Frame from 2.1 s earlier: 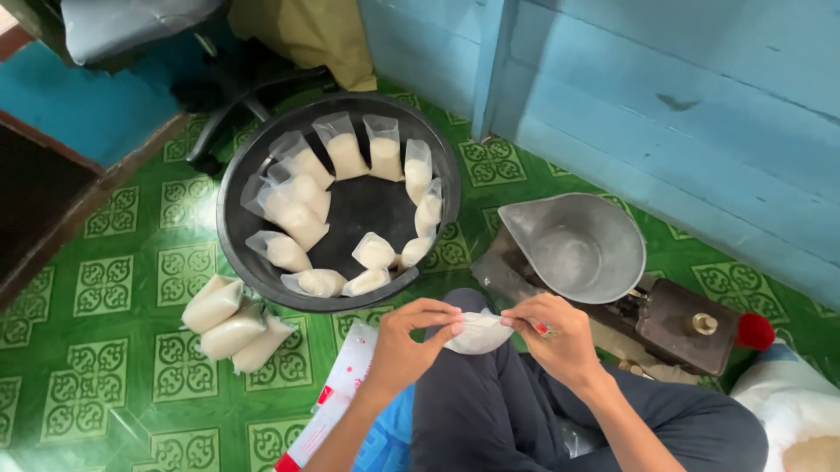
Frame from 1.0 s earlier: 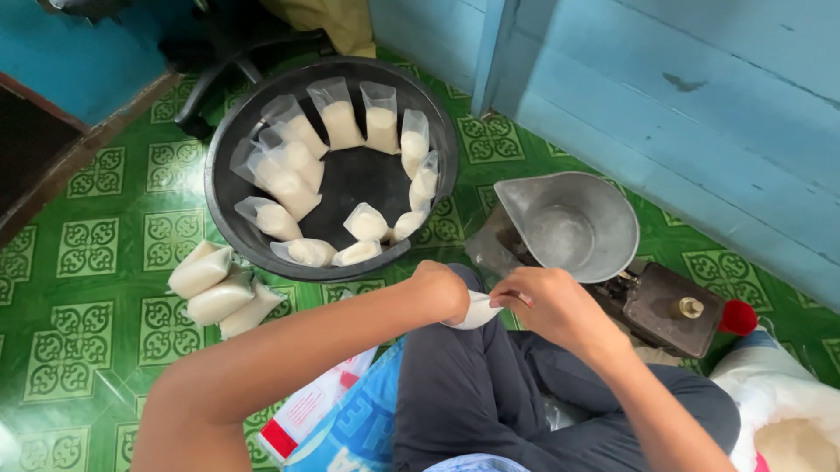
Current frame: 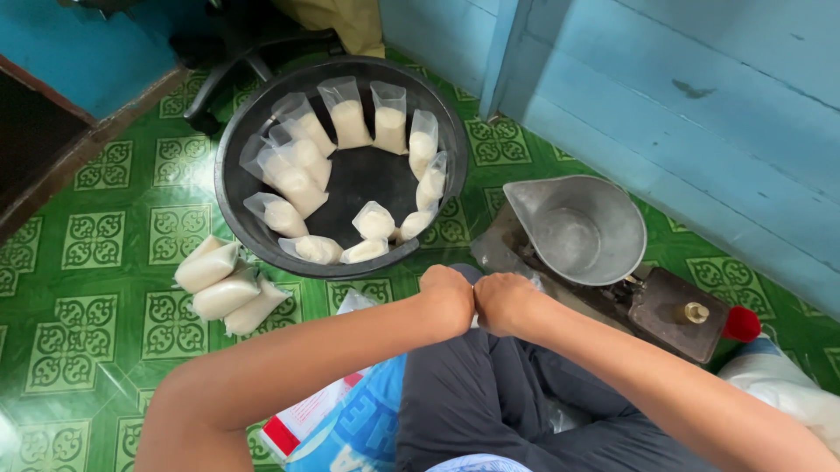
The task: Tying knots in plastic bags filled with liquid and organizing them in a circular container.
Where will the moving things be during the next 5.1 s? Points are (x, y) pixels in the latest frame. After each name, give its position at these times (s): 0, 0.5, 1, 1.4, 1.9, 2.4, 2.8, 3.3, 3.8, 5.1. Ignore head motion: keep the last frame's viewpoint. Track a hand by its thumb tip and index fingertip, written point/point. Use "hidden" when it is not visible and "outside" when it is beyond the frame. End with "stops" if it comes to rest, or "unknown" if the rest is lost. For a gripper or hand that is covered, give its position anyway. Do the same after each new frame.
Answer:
small clear plastic bag with white filling: (474, 319) (478, 317) (477, 317) (478, 317) (480, 318) (479, 320) (480, 327) (480, 324) (485, 332) (489, 342)
left hand: (452, 314)/(449, 307) (464, 308)/(454, 302) (466, 303)/(456, 301) (468, 304)/(458, 302) (464, 304)/(457, 305) (462, 302)/(455, 311) (463, 306)/(458, 316) (461, 308)/(456, 318) (465, 312)/(463, 323) (481, 330)/(457, 344)
right hand: (481, 309)/(493, 302) (492, 297)/(500, 300) (482, 298)/(499, 302) (481, 297)/(499, 305) (484, 297)/(505, 308) (489, 294)/(508, 311) (485, 300)/(512, 315) (485, 301)/(506, 311) (490, 309)/(514, 317) (503, 331)/(536, 340)

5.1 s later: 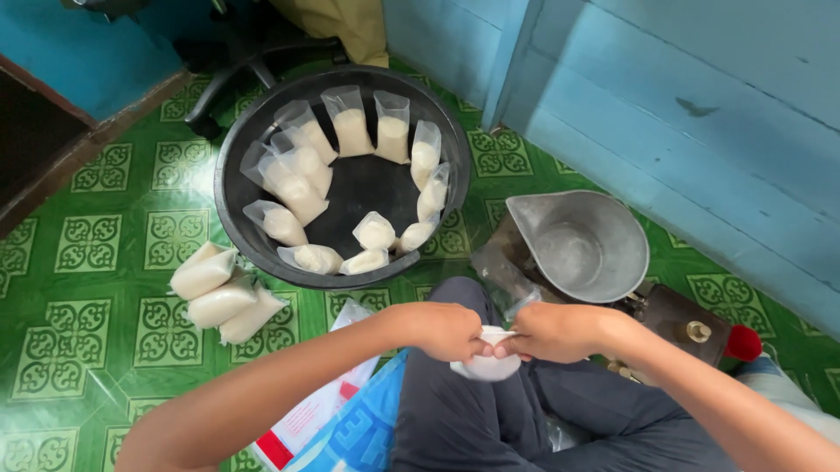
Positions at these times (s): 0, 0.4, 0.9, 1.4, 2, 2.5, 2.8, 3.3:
small clear plastic bag with white filling: (490, 358) (491, 345) (484, 330) (480, 335) (481, 338) (482, 337) (482, 338) (501, 336)
left hand: (481, 345)/(457, 359) (489, 336)/(467, 357) (479, 324)/(469, 354) (475, 332)/(475, 356) (478, 338)/(475, 355) (479, 336)/(477, 354) (480, 337)/(477, 355) (494, 330)/(479, 350)
right hand: (504, 347)/(537, 357) (495, 331)/(533, 348) (493, 318)/(507, 347) (497, 331)/(502, 359) (499, 336)/(505, 364) (499, 336)/(505, 363) (498, 336)/(503, 363) (512, 342)/(504, 364)

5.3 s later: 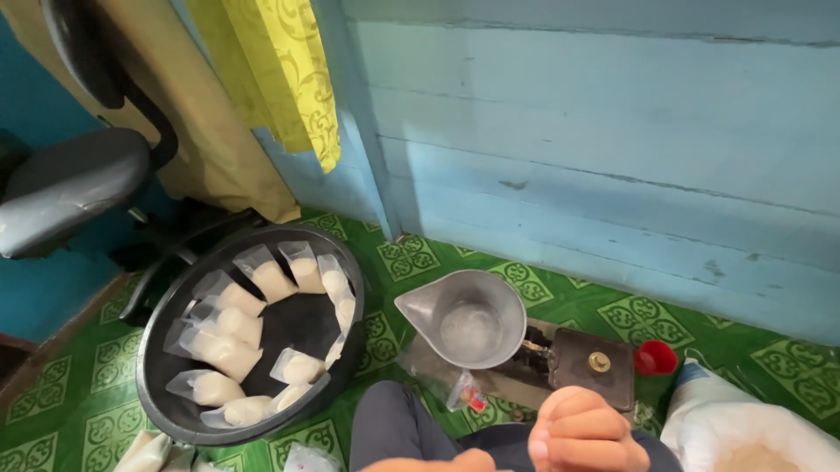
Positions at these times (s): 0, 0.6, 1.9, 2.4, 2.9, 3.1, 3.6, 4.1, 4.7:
small clear plastic bag with white filling: hidden (498, 430) (521, 443) (517, 413) (628, 440) (552, 468) (436, 425) (377, 438) (356, 427)
right hand: (541, 451)/(550, 449) (539, 385)/(509, 375) (549, 445)/(569, 463) (538, 420)/(526, 436) unknown

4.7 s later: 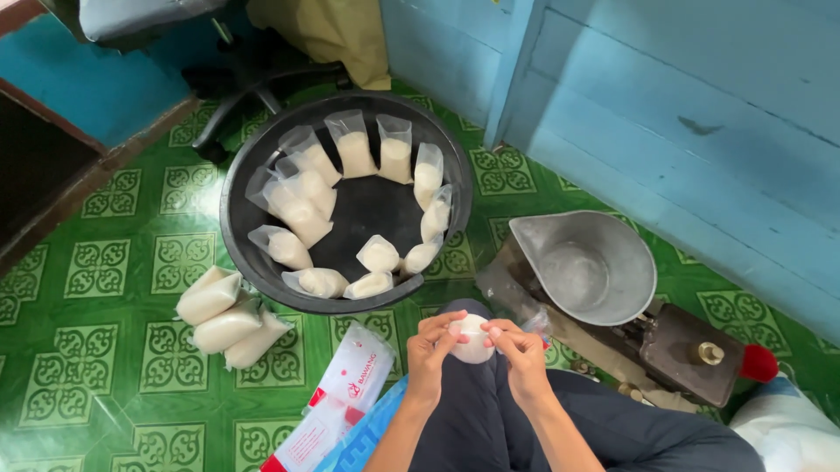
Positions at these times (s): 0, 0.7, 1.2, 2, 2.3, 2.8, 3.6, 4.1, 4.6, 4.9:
left hand: (457, 332)/(469, 341) (467, 353)/(475, 337) (469, 346)/(455, 324) (478, 342)/(481, 331) (480, 341)/(472, 328) (477, 338)/(472, 331) (485, 337)/(485, 330) (474, 328)/(470, 328) (468, 337)/(463, 338) (488, 359)/(484, 316)
right hand: (497, 334)/(488, 350) (491, 359)/(481, 338) (491, 340)/(502, 312) (491, 340)/(483, 327) (494, 332)/(486, 330) (498, 341)/(489, 335) (493, 341)/(498, 337) (499, 338)/(499, 335) (512, 356)/(512, 350) (499, 364)/(503, 340)

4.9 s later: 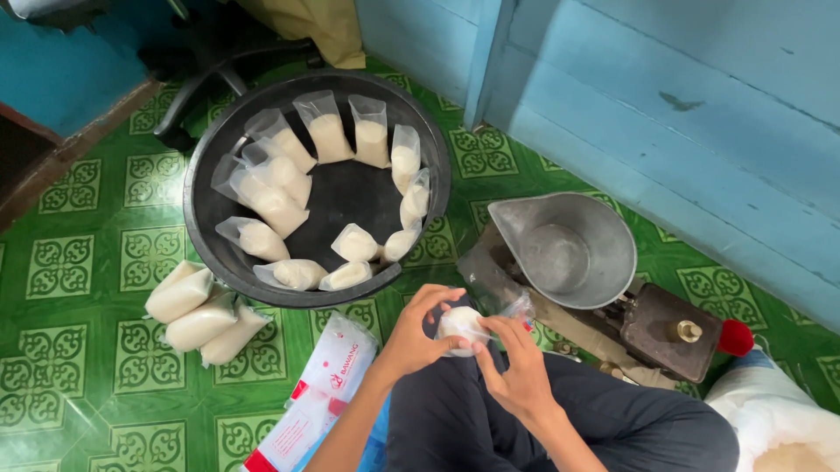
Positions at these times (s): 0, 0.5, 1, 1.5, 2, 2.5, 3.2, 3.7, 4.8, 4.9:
left hand: (467, 345)/(462, 301) (449, 333)/(463, 324) (452, 325)/(457, 321) (445, 327)/(453, 313) (453, 332)/(459, 323) (466, 330)/(469, 321) (469, 332)/(469, 320) (466, 327)/(462, 313) (467, 334)/(466, 314) (467, 334)/(469, 315)
right hand: (478, 348)/(481, 324) (480, 336)/(481, 331) (482, 334)/(482, 332) (498, 336)/(492, 333) (494, 333)/(491, 329) (484, 314)/(476, 322) (483, 323)/(473, 314) (484, 321)/(476, 322) (483, 333)/(482, 327) (479, 330)/(480, 327)

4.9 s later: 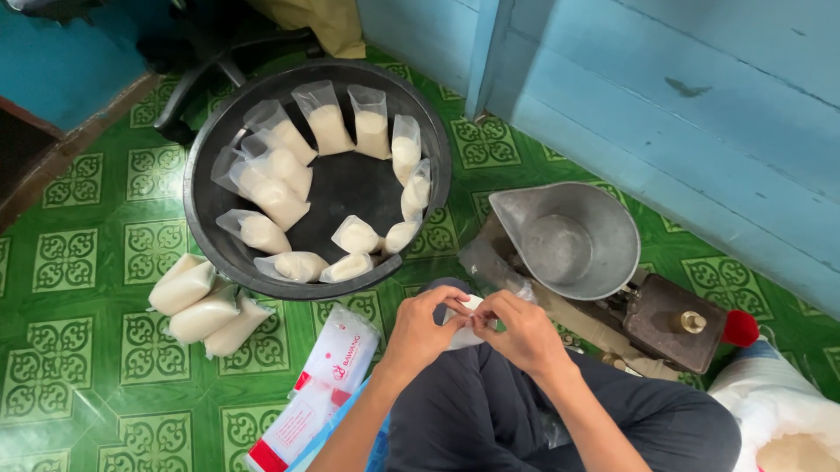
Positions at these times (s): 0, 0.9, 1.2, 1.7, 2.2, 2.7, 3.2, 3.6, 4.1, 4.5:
left hand: (467, 325)/(468, 305) (462, 320)/(462, 319) (461, 320)/(460, 317) (460, 316)/(460, 313) (455, 307)/(451, 305) (474, 313)/(469, 302) (464, 304)/(457, 308) (462, 300)/(459, 304) (462, 304)/(452, 302) (452, 323)/(451, 311)
right hand: (478, 320)/(479, 317) (481, 322)/(488, 321) (480, 325)/(486, 321) (481, 328)/(487, 323) (484, 335)/(486, 326) (473, 329)/(483, 323) (480, 329)/(480, 327) (486, 333)/(482, 328) (466, 359)/(501, 311) (455, 358)/(482, 308)

